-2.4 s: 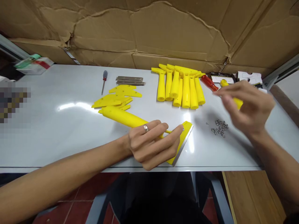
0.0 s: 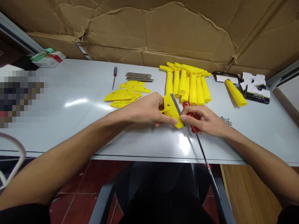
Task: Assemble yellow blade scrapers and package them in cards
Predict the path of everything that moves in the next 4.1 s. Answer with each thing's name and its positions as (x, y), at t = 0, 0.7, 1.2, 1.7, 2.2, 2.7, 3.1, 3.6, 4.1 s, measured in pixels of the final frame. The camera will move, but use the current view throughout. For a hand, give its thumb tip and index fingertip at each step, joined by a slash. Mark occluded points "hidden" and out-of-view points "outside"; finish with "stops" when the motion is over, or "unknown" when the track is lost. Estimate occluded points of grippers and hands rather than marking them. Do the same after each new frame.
yellow blade scraper: (164, 112) (167, 113) (168, 117) (167, 117) (166, 116) (166, 117) stops
long red-handled screwdriver: (197, 134) (196, 135) (195, 138) (195, 137) (196, 138) (194, 138) (194, 139) stops
left hand: (176, 125)/(160, 126) (176, 124)/(169, 123) (177, 128)/(168, 127) (178, 128)/(166, 126) (177, 128)/(167, 126) (176, 129)/(166, 127) (177, 129)/(167, 128) (177, 129)/(168, 128) (179, 126)/(175, 128)
right hand: (179, 122)/(184, 125) (179, 119)/(192, 124) (180, 122)/(192, 126) (180, 122)/(191, 126) (181, 122)/(191, 128) (181, 121)/(191, 128) (181, 122)/(191, 128) (182, 123)/(191, 129) (186, 124)/(187, 128)

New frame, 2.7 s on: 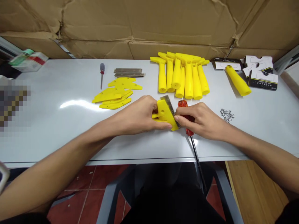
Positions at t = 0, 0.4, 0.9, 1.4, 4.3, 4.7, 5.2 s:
yellow blade scraper: (159, 115) (160, 116) (159, 116) (160, 117) (152, 112) (153, 115) (152, 112)
long red-handled screwdriver: (191, 137) (191, 138) (193, 138) (191, 140) (179, 100) (173, 205) hidden
left hand: (171, 127)/(160, 126) (172, 128)/(161, 127) (171, 128)/(162, 127) (174, 124)/(170, 126) (170, 101)/(169, 100) (170, 103)/(171, 102) (169, 103)/(170, 97)
right hand: (176, 119)/(188, 124) (175, 119)/(187, 125) (176, 121)/(188, 126) (181, 122)/(183, 125) unknown

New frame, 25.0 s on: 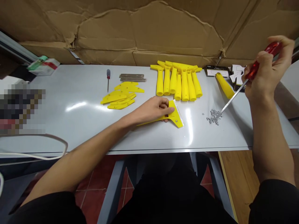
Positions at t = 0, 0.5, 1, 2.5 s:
long red-handled screwdriver: hidden (240, 82) (240, 80) (225, 82)
small metal screw: hidden (205, 125) (200, 116) (182, 107)
left hand: (179, 112)/(170, 114) (179, 111)/(170, 114) (179, 113)/(171, 116) (180, 110)/(177, 114)

